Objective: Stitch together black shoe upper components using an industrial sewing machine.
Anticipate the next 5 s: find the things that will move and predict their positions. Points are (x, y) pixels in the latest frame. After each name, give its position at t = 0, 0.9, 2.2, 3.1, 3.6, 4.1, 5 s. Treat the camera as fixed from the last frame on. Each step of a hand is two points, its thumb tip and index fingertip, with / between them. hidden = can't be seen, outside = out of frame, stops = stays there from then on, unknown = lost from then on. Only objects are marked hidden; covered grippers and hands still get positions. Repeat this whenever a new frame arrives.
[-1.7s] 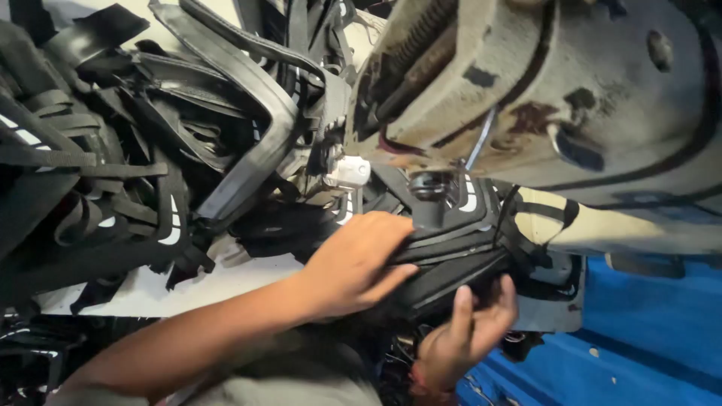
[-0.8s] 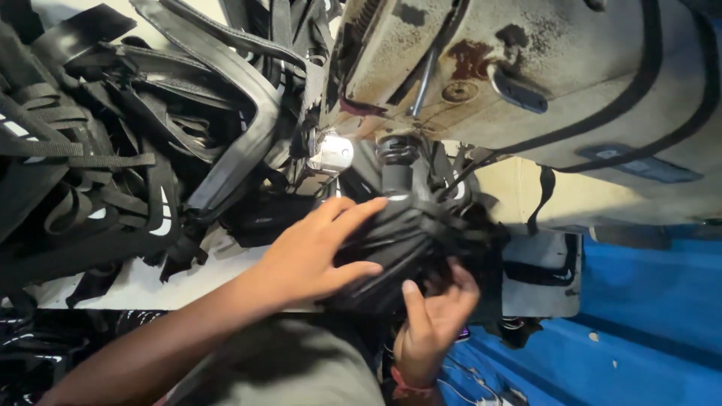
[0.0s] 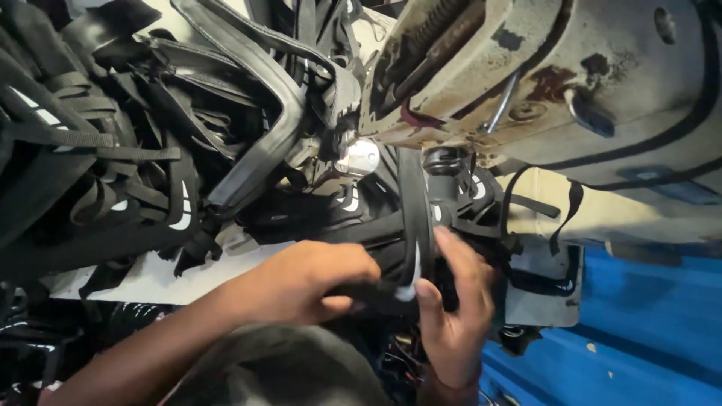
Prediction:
black V-shaped shoe upper: (408, 282) (322, 233) (331, 150) (321, 135) (332, 139) (322, 145) (327, 124)
left hand: (357, 303)/(369, 270) (327, 182)/(326, 148) (318, 173)/(329, 136) (328, 157)/(329, 135) (337, 165)/(346, 139) (331, 165)/(333, 158) (331, 147)/(335, 128)
right hand: (419, 271)/(450, 243) (349, 202)/(351, 165) (345, 196)/(348, 159) (484, 226)/(507, 209) unknown

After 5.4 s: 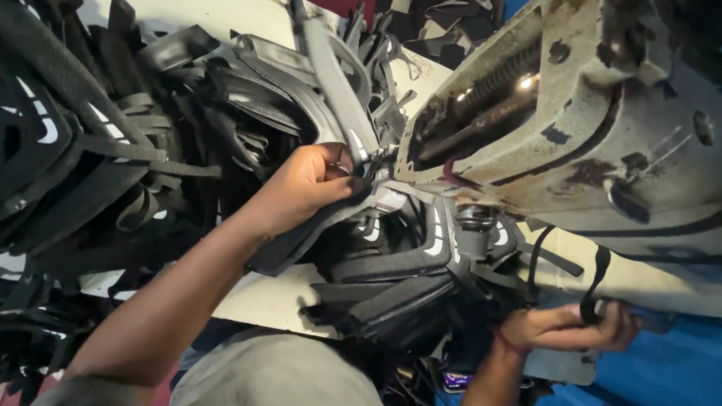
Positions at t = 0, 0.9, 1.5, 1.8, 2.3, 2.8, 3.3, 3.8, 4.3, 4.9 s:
black V-shaped shoe upper: (361, 158) (357, 175) (361, 132) (354, 107) (361, 67) stops
black V-shaped shoe upper: hidden hidden hidden hidden hidden (345, 317) (351, 307) (343, 311) (343, 307) (340, 285)
sewing machine reverse lever: (643, 319) (670, 319) stops
left hand: (360, 186)/(359, 181) (356, 197)/(355, 181) (342, 262)/(336, 261) (355, 213)/(354, 178) (390, 269)/(389, 246) (370, 268)/(379, 237) (357, 206)/(359, 178) (355, 207)/(360, 179) (359, 202)/(363, 178) (341, 240)/(335, 218)
right hand: (586, 311)/(613, 300) (368, 244)/(384, 202) (369, 235)/(378, 199) (371, 234)/(375, 199) (387, 296)/(403, 277) (360, 301)/(389, 258) (374, 236)/(381, 202) (369, 242)/(381, 209) (373, 226)/(381, 196) (368, 229)/(375, 194)

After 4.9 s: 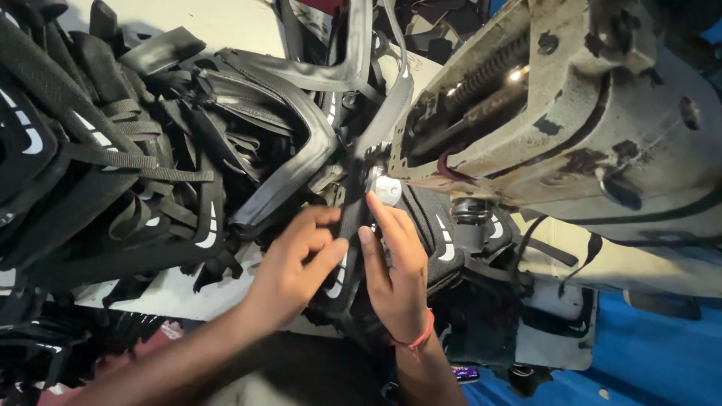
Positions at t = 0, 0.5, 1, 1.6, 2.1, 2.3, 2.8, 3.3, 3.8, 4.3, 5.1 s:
black V-shaped shoe upper: (338, 288) (358, 217) (353, 183) (346, 180) (357, 160) (359, 163) (351, 172) (355, 176) (371, 104) (387, 74) (387, 74)
sewing machine reverse lever: (661, 304) (661, 304) (661, 304) (661, 304) (662, 309) (636, 306) (663, 309) stops
left hand: (338, 243)/(331, 220) (342, 228)/(348, 193) (344, 192)/(355, 177) (352, 195)/(345, 185) (355, 183)/(357, 168) (353, 185)/(359, 170) (347, 189)/(353, 167) (345, 238)/(336, 240) (341, 248)/(338, 256) (348, 225)/(345, 211) (353, 259)/(360, 223)
right hand: (364, 230)/(370, 195) (365, 234)/(370, 197) (367, 239)/(370, 205) (378, 253)/(384, 212) (609, 294)/(636, 290) (582, 295)/(612, 290) (507, 307)/(518, 290) (363, 236)/(371, 196) (366, 237)/(369, 200) (352, 279)/(363, 246) (360, 302)/(385, 257)

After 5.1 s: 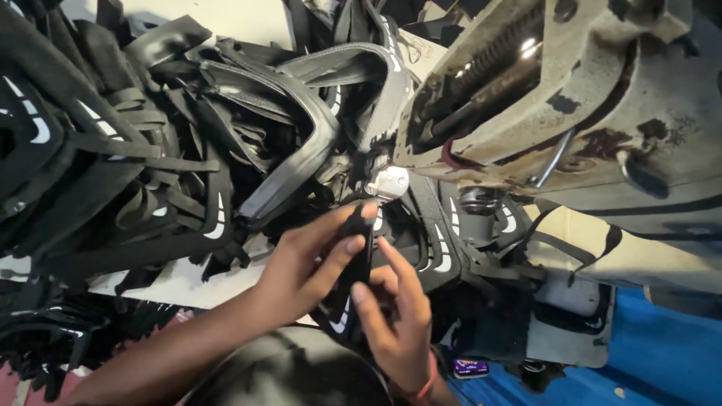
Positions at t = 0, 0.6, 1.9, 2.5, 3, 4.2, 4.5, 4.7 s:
black V-shaped shoe upper: (342, 316) (354, 290) (356, 172) (353, 165) (362, 141) (352, 164) (356, 127) (358, 107)
left hand: (358, 246)/(366, 210) (360, 199)/(348, 172) (349, 188)/(355, 143) (356, 193)/(347, 180) (357, 179)/(363, 162) (354, 184)/(350, 170) (341, 251)/(335, 243) (345, 242)/(340, 243)
right hand: (367, 290)/(392, 246) (375, 224)/(379, 194) (372, 222)/(376, 191) (381, 223)/(384, 186) (628, 288)/(657, 283) (360, 229)/(375, 184) (365, 231)/(372, 190) (368, 232)/(374, 193)

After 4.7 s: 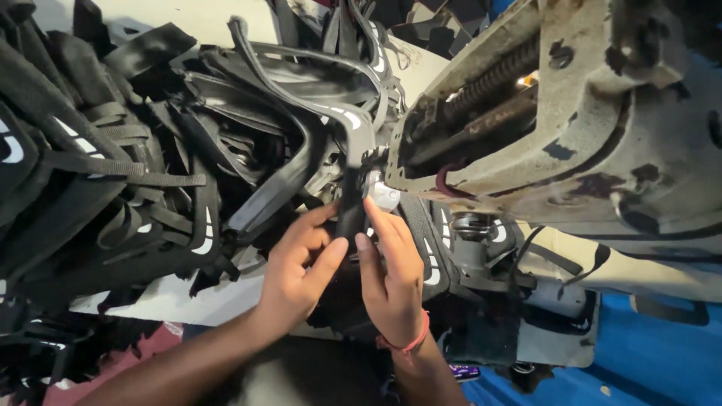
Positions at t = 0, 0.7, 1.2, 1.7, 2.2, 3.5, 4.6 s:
black V-shaped shoe upper: (354, 120) (351, 58) (351, 58) (351, 58) (351, 58) hidden hidden
black V-shaped shoe upper: hidden hidden (351, 296) (351, 288) (332, 280) (347, 179) (351, 163)
sewing machine reverse lever: (669, 308) (669, 308) (669, 308) (669, 308) (669, 308) (669, 308) (648, 306)
left hand: (339, 247)/(334, 248) (343, 254)/(346, 245) (352, 243)/(348, 193) (351, 205)/(344, 176) (328, 271)/(329, 231) (342, 187)/(342, 170) (339, 193)/(345, 171)
right hand: (362, 237)/(368, 199) (408, 239)/(429, 205) (367, 277)/(380, 238) (366, 228)/(366, 194) (355, 231)/(366, 189) (371, 233)/(377, 192) (583, 288)/(614, 283)

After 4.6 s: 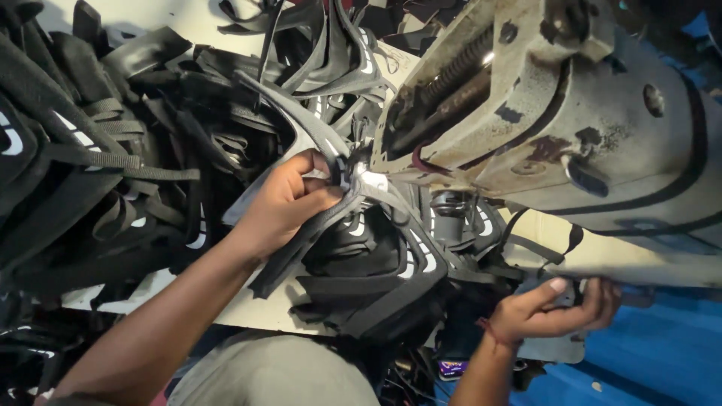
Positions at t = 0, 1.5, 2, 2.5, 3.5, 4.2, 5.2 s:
black V-shaped shoe upper: (342, 164) (316, 121) (320, 89) stops
black V-shaped shoe upper: hidden hidden hidden (341, 281) (328, 268) (343, 185) (333, 162)
sewing machine reverse lever: (623, 295) (644, 299) (644, 299) (644, 299) (644, 299) (644, 299) (651, 292)
left hand: (331, 194)/(337, 173) (335, 226)/(331, 219) (339, 240)/(334, 221) (349, 239)/(352, 201) (327, 238)/(320, 226) (331, 191)/(339, 156) (339, 183)/(342, 166)
right hand: (565, 283)/(594, 278) (353, 231)/(355, 195) (387, 237)/(400, 206) (351, 277)/(370, 241) (348, 231)/(355, 191) (359, 231)/(357, 201) (585, 289)/(609, 286)

